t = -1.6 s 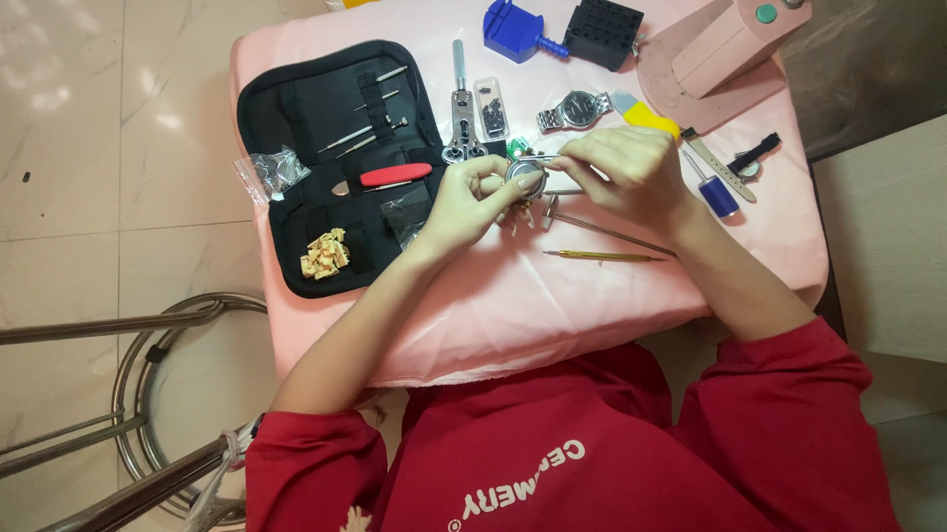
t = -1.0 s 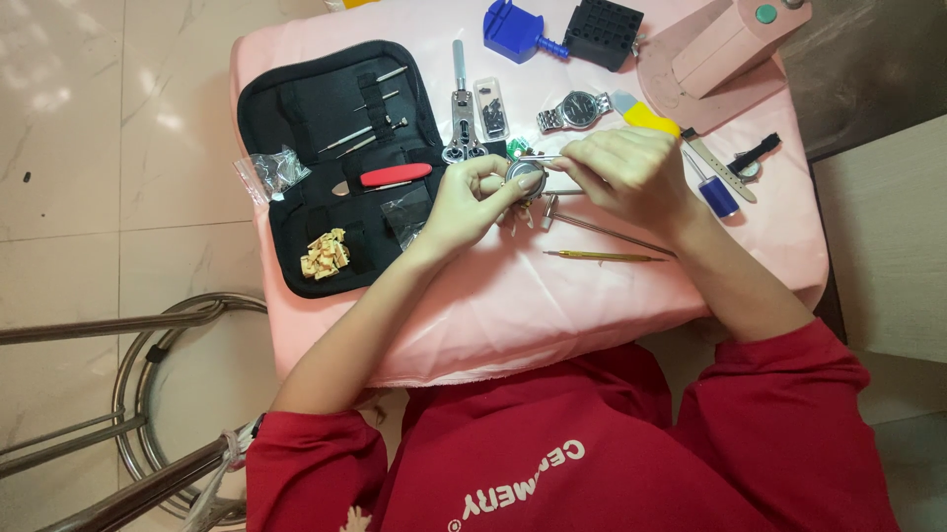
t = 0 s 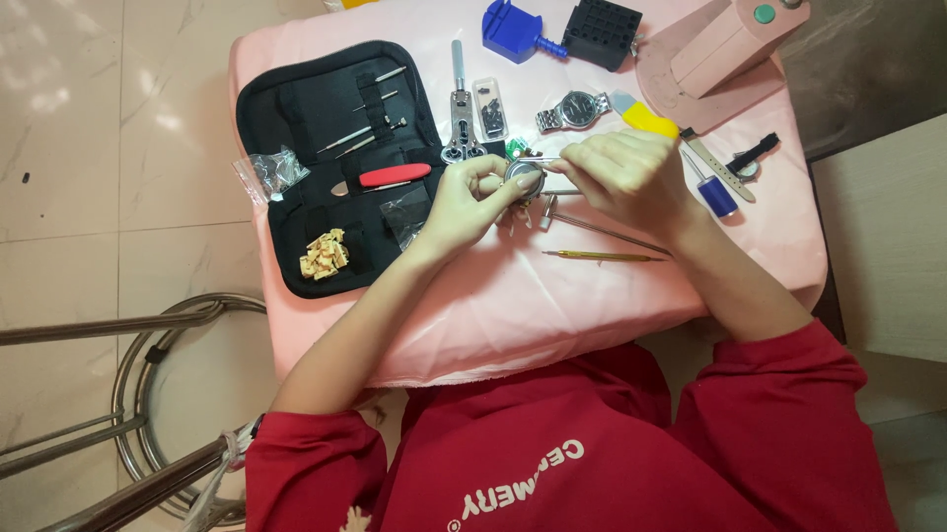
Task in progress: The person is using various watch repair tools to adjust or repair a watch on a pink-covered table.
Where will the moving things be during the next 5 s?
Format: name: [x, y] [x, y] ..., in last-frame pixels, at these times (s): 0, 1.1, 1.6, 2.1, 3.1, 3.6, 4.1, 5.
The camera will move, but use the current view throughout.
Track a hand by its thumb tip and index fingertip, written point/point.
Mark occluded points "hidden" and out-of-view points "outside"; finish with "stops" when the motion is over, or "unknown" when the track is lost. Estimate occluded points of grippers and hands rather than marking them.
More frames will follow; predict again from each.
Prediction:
gold watch with silver case back: [524, 179] [524, 179] [524, 179] [524, 179] [510, 163] stops
metal tweezers: [559, 161] [560, 161] [560, 162] [560, 161] [575, 157] stops
small silver screwdriver: [562, 192] [562, 192] [562, 192] [562, 192] [562, 192] [559, 196] [558, 176] [539, 126]
left hand: [531, 179]/[529, 184] [532, 181]/[528, 188] [531, 180]/[527, 187] [532, 181]/[528, 188] [515, 166]/[504, 177] [517, 169]/[515, 176] [516, 167]/[515, 174] [521, 165]/[495, 189]
right hand: [559, 157]/[565, 156] [561, 156]/[568, 155] [562, 157]/[568, 155] [562, 156]/[568, 155] [569, 158]/[580, 138] [574, 202]/[565, 186] [571, 188]/[551, 162] [536, 122]/[534, 110]

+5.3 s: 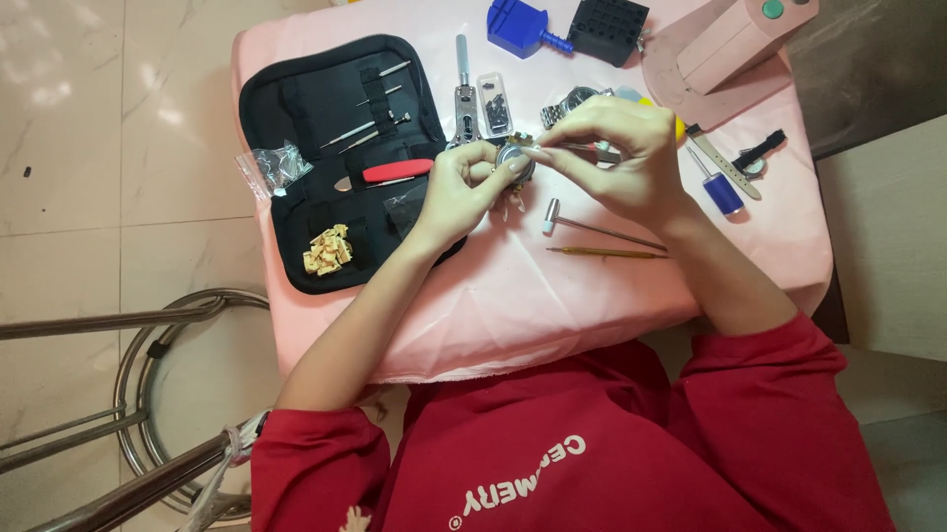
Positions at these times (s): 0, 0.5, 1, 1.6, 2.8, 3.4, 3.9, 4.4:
left hand: [523, 161]/[504, 184] [523, 167]/[520, 171] [524, 166]/[520, 171] [523, 166]/[521, 172] [526, 170]/[520, 177] [527, 174]/[517, 177] [520, 168]/[505, 176] [519, 170]/[506, 174]
right hand: [526, 148]/[542, 144] [540, 144]/[539, 143] [541, 145]/[540, 144] [541, 145]/[540, 145] [532, 139]/[546, 143] [536, 137]/[566, 161] [529, 143]/[545, 125] [544, 140]/[562, 151]

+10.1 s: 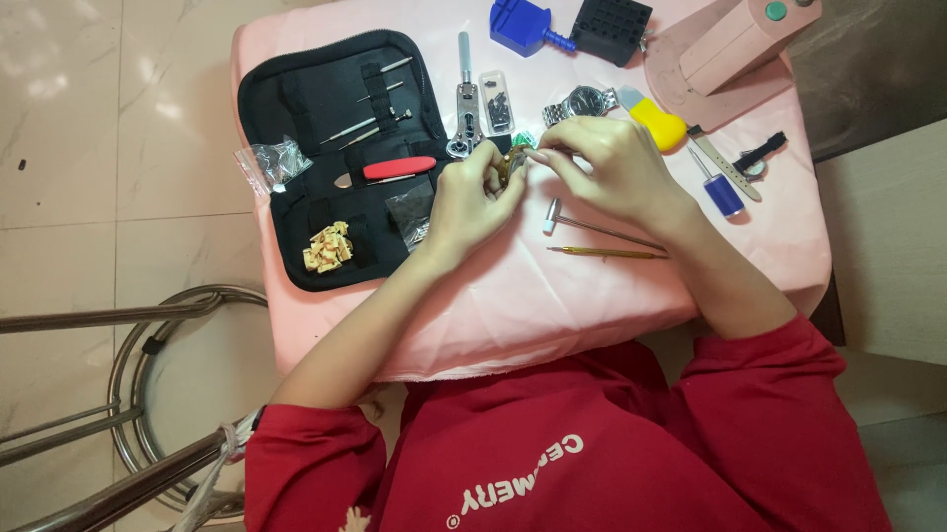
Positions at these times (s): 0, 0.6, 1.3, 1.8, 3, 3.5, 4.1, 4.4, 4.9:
gold watch with silver case back: [512, 164] [510, 166] [518, 174] [522, 147] [493, 132] [495, 138] [501, 142] stops
metal tweezers: hidden hidden hidden hidden hidden [566, 150] [583, 119] [706, 18] [768, 32]
small silver screwdriver: [545, 151] [545, 151] [555, 130] [557, 128] [550, 184] [559, 188] stops
left hand: [521, 173]/[503, 176] [518, 177]/[500, 178] [539, 182]/[518, 182] [527, 156]/[518, 151] [504, 136]/[488, 126] [504, 138]/[478, 141] [511, 143]/[504, 133] [512, 144]/[510, 133] [513, 146]/[517, 130]
right hand: [540, 150]/[542, 148] [531, 146]/[544, 154] [530, 147]/[544, 126] [543, 129]/[552, 143] [540, 163]/[567, 158] [571, 152]/[579, 149] [578, 115]/[575, 105] [705, 39]/[694, 15] [758, 44]/[753, 24]

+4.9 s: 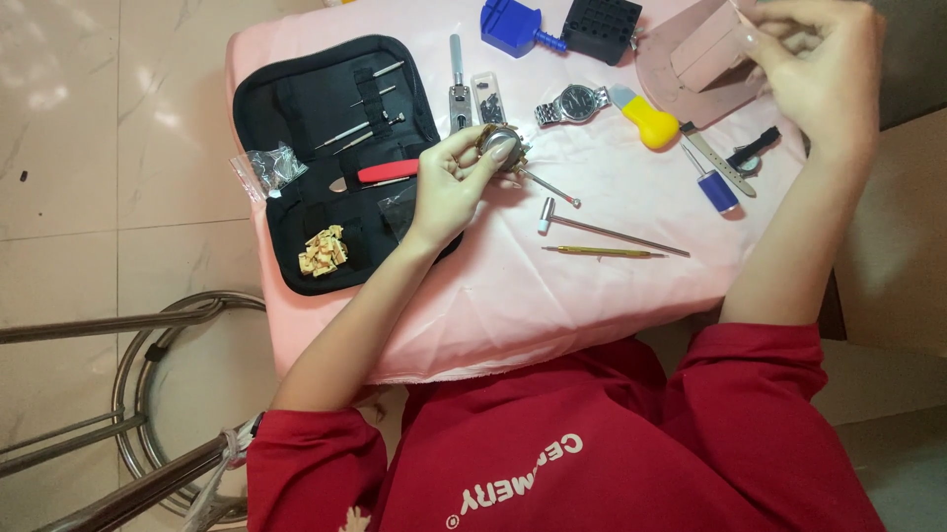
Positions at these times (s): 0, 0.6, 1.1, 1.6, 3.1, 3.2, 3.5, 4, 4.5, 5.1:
gold watch with silver case back: [500, 146] [499, 144] [501, 144] [502, 145] [516, 160] stops
metal tweezers: [758, 27] [716, 86] [709, 88] [711, 81] [577, 135] stops
left hand: [505, 146]/[509, 130] [507, 150]/[487, 140] [508, 151]/[486, 142] [508, 150]/[491, 140] [523, 163]/[526, 157] stops
right hand: [748, 39]/[743, 20] [705, 92]/[727, 99] [706, 97]/[728, 95] [705, 89]/[727, 86] [543, 142]/[553, 134] stops

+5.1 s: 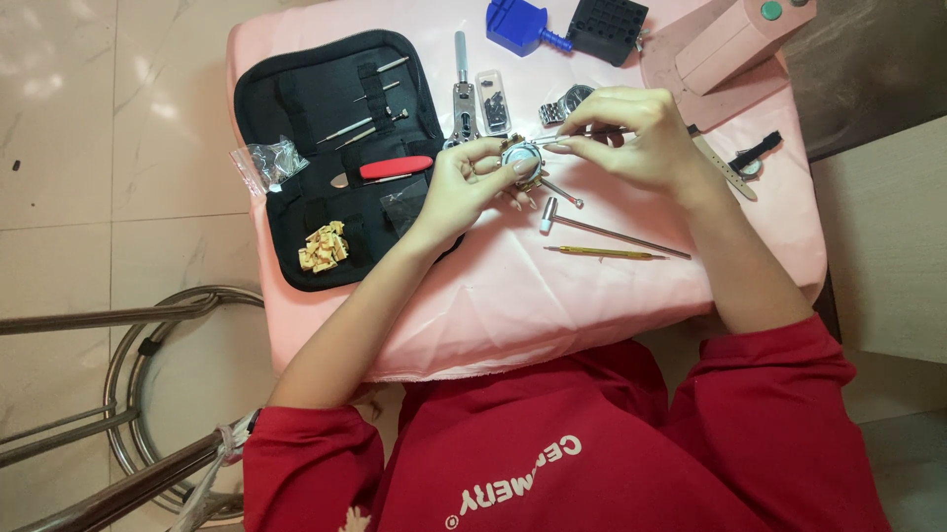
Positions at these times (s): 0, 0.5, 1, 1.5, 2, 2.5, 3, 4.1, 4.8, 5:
gold watch with silver case back: [522, 161] [523, 161] [523, 161] [523, 161] [523, 161] [524, 162] [525, 161] [507, 148] stops
small silver screwdriver: [558, 189] [558, 189] [558, 189] [558, 189] [558, 189] [558, 189] [558, 189] [558, 189] [551, 178] [557, 161]
left hand: [531, 164]/[531, 157] [531, 165]/[530, 156] [530, 166]/[529, 159] [531, 167]/[529, 161] [530, 166]/[529, 161] [531, 168]/[531, 161] [529, 167]/[530, 158] [515, 150]/[510, 148] [506, 145]/[501, 127] [506, 144]/[501, 127]
right hand: [552, 143]/[562, 135] [552, 141]/[565, 132] [553, 142]/[564, 133] [551, 145]/[562, 137] [554, 141]/[561, 135] [554, 143]/[563, 136] [555, 142]/[567, 135] [549, 165]/[563, 138] [555, 185]/[536, 164] [559, 166]/[541, 152]

